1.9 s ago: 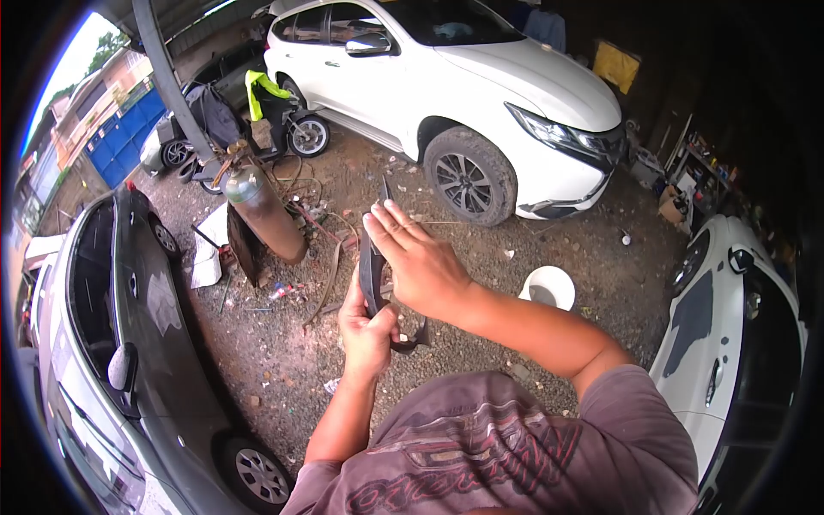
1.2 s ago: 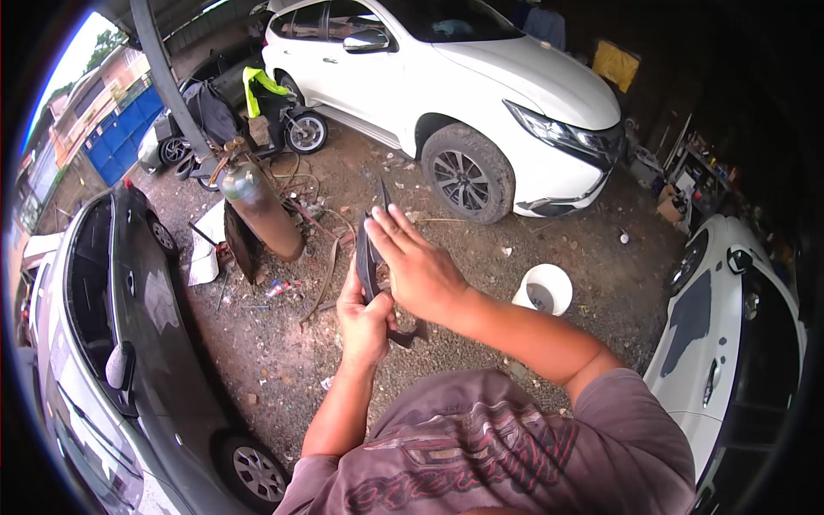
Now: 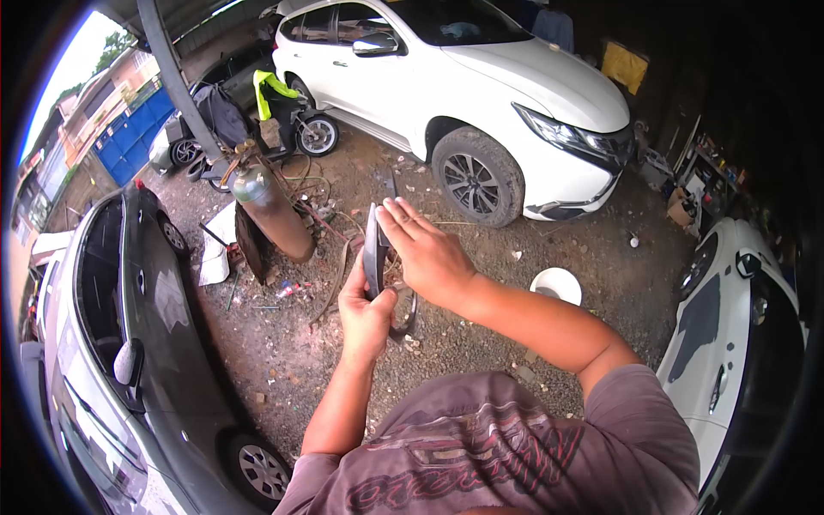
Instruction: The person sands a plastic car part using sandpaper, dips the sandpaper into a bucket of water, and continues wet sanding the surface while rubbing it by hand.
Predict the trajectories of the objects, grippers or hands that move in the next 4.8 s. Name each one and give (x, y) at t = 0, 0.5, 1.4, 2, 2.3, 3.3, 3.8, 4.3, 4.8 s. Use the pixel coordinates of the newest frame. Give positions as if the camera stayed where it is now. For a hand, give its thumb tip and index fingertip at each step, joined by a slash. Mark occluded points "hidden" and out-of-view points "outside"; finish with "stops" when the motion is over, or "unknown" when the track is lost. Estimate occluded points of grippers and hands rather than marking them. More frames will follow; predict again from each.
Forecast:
black plastic car trim with oval opening: (376, 260) (386, 278) (404, 282) (402, 289) (403, 287) (416, 253) (402, 266) (381, 264) (378, 251)
dark gray sandpaper sheet: (390, 234) (408, 247) (419, 236) (421, 246) (420, 243) (436, 268) (420, 292) (415, 261) (417, 257)
left hand: (391, 294)/(373, 243) (400, 297)/(397, 266) (407, 312)/(399, 269) (409, 314)/(401, 271) (410, 314)/(398, 268) (433, 310)/(422, 278) (418, 313)/(402, 263) (416, 317)/(394, 251) (412, 317)/(392, 250)
right hand: (403, 245)/(384, 210) (400, 266)/(384, 246) (415, 259)/(396, 250) (419, 271)/(399, 264) (419, 274)/(395, 268) (419, 261)/(436, 258) (405, 288)/(420, 271) (398, 265)/(399, 233) (398, 255)/(403, 246)

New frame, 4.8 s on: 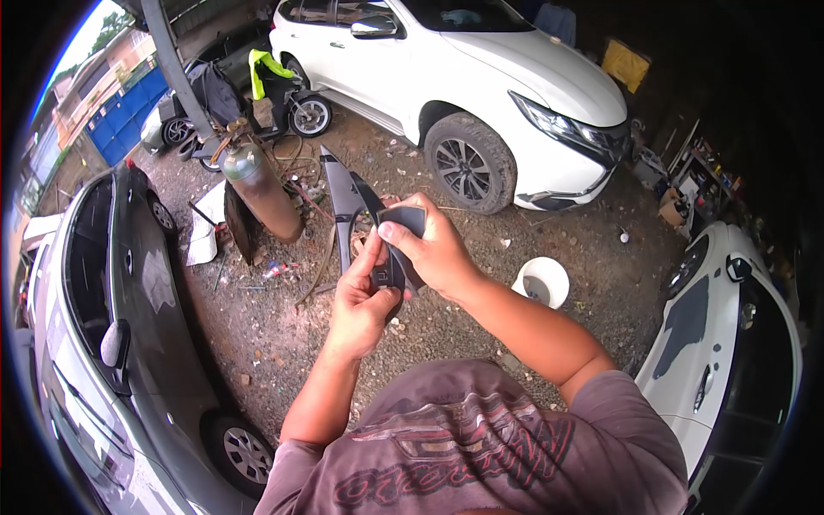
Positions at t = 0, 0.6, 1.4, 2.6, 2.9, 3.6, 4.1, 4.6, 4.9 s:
black plastic car trim with oval opening: (366, 225) (382, 232) (396, 240) (400, 257) (402, 258) (381, 234) (396, 230) (383, 232) (388, 246)
dark gray sandpaper sheet: (404, 233) (412, 226) (414, 221) (402, 230) (408, 239) (465, 201) (422, 225) (418, 215) (413, 199)
left hand: (398, 294)/(380, 225) (406, 309)/(398, 247) (400, 320)/(401, 259) (397, 314)/(399, 257) (401, 316)/(402, 259) (356, 287)/(355, 258) (379, 279)/(375, 241) (380, 272)/(366, 244) (389, 289)/(370, 236)
right hand: (385, 230)/(391, 221) (385, 207)/(385, 192) (387, 196)/(392, 202) (384, 196)/(397, 208) (386, 210)/(397, 213) (478, 190)/(474, 176) (424, 198)/(417, 189) (411, 213)/(400, 185) (390, 255)/(365, 221)

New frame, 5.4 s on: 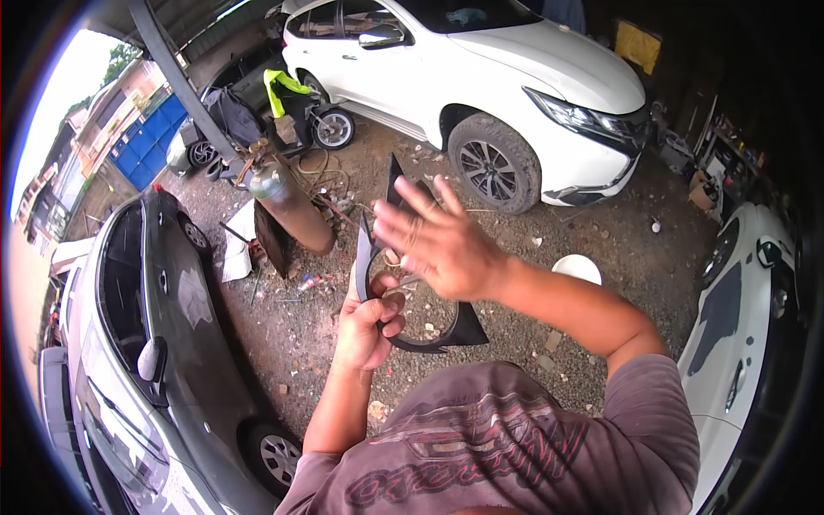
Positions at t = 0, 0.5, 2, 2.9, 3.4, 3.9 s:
black plastic car trim with oval opening: (399, 263) (403, 263) (412, 258) (425, 266) (433, 262) (433, 267)
dark gray sandpaper sheet: (415, 206) (413, 191) (461, 265) (489, 282) stops
left hand: (389, 308)/(381, 275) (388, 320)/(379, 277) (393, 294)/(376, 257) (385, 247)/(389, 230) (409, 270)/(398, 237) (391, 243)/(393, 230)
right hand: (401, 264)/(371, 232) (393, 251)/(359, 224) (443, 281)/(429, 257) (466, 279)/(451, 256) (470, 272)/(456, 249) (472, 276)/(456, 255)

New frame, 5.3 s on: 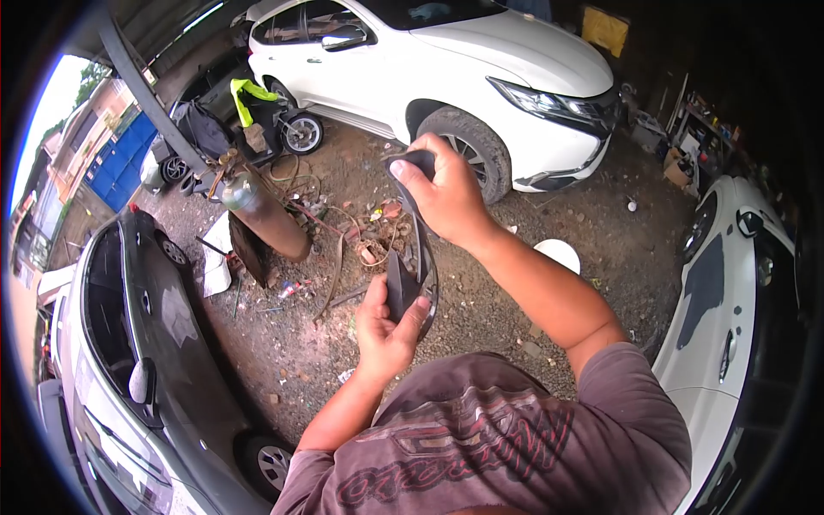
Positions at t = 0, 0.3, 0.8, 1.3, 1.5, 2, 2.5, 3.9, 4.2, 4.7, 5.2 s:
black plastic car trim with oval opening: (412, 260) (392, 263) (398, 270) (364, 268) (365, 267) (353, 264) (359, 268) (357, 267) (363, 266) (370, 282) (346, 268)
dark gray sandpaper sheet: (413, 167) (392, 189) (389, 155) (374, 266) (370, 266) (371, 269) (372, 261) (462, 277) (474, 286) (507, 271) (577, 250)
left hand: (426, 302)/(413, 284) (405, 290)/(392, 279) (398, 303)/(384, 279) (379, 297)/(364, 257) (386, 291)/(355, 253) (320, 287)/(356, 241) (302, 279)/(354, 241) (327, 285)/(326, 264) (303, 274)/(337, 272) (286, 289)/(323, 289) (310, 283)/(320, 279)
right hand: (397, 175)/(411, 174) (374, 186)/(390, 184) (375, 159)/(392, 157) (381, 271)/(368, 251) (381, 267)/(359, 243) (368, 296)/(347, 260) (365, 287)/(347, 255) (467, 252)/(455, 250) (475, 272)/(470, 258) (513, 248)/(506, 238) (586, 234)/(582, 227)

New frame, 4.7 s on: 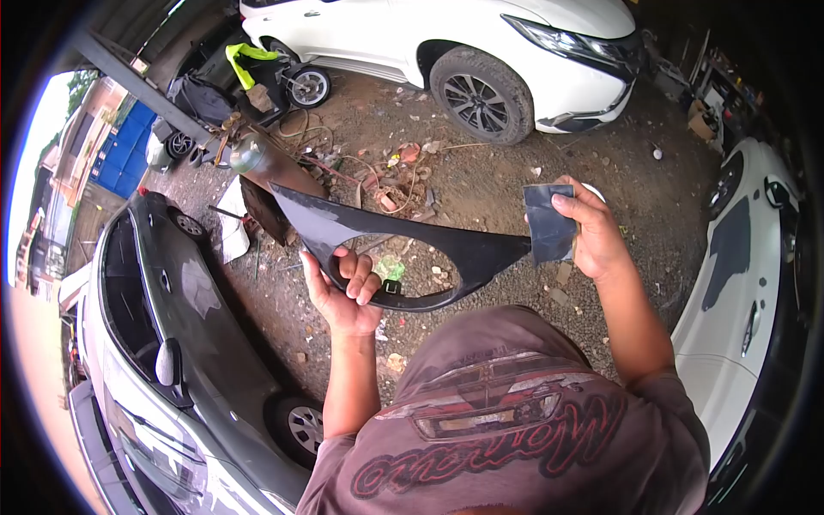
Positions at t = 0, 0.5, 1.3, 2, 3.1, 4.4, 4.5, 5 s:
black plastic car trim with oval opening: (393, 239) (364, 224) (595, 180) (572, 216) (604, 153) (497, 124) (482, 131) (446, 138)
dark gray sandpaper sheet: (550, 223) (620, 200) (638, 225) (581, 236) (608, 167) hidden hidden (539, 105)
blue multicolored rag: hidden hidden (618, 192) (575, 218) (610, 163) (493, 123) (481, 109) (506, 88)
left hand: (297, 256)/(339, 252) (324, 245)/(335, 239) (593, 192)/(594, 184) (571, 220)/(569, 217) (604, 157)/(605, 159) (509, 170)/(488, 156) (514, 168)/(484, 144) (479, 181)/(445, 156)
right hand: (557, 196)/(547, 184) (630, 183)/(624, 175) (643, 214)/(639, 215) (577, 225)/(578, 226) (611, 160)/(611, 165) (507, 133)/(493, 113) (495, 113)/(485, 101) (506, 69)/(504, 84)

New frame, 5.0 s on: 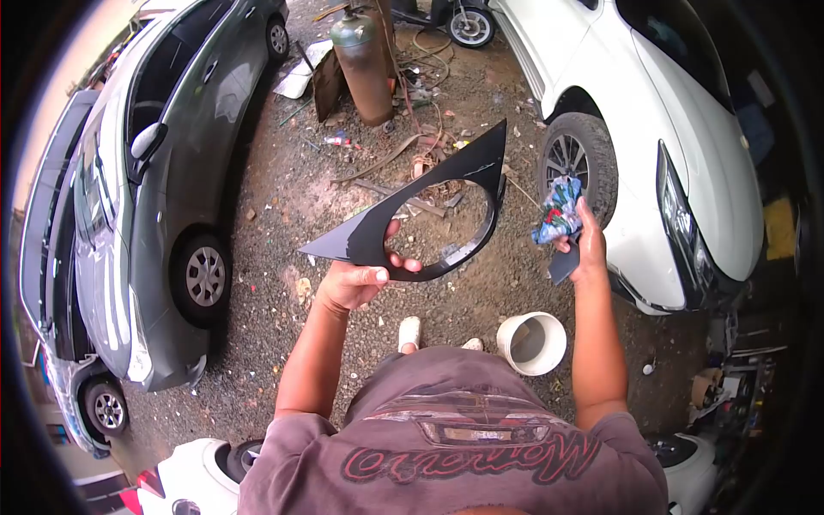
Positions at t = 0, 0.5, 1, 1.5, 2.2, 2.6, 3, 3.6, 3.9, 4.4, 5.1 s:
black plastic car trim with oval opening: (409, 206) (462, 184) (484, 189) (489, 197) (463, 193) (460, 199) (460, 193) (503, 205) (512, 211) (496, 188) (430, 157)
dark gray sandpaper sheet: (564, 263) (564, 288) (550, 297) (544, 301) (559, 271) (565, 259) (570, 248) (573, 366) (562, 349) (584, 288) (449, 206)
blue multicolored rag: (559, 211) (556, 238) (547, 249) (546, 253) (460, 246) (472, 241) (567, 254) (560, 349) hidden hidden hidden
left hand: (384, 278)/(392, 221) (383, 264)/(403, 220) (393, 256)/(413, 218) (396, 208)/(437, 211) (427, 201)/(460, 202) (420, 201)/(455, 202) (406, 205)/(444, 199) (451, 211)/(483, 209) (467, 215)/(495, 214) (442, 212)/(475, 202) (393, 196)/(415, 180)
right hand: (579, 197)/(560, 205) (591, 225)/(562, 225) (551, 242)/(540, 221) (554, 235)/(545, 231) (456, 263)/(454, 233) (473, 256)/(462, 229) (569, 242)/(574, 228) (578, 342)/(601, 340) (570, 340)/(575, 333) (606, 281)/(603, 264) (416, 248)/(415, 199)

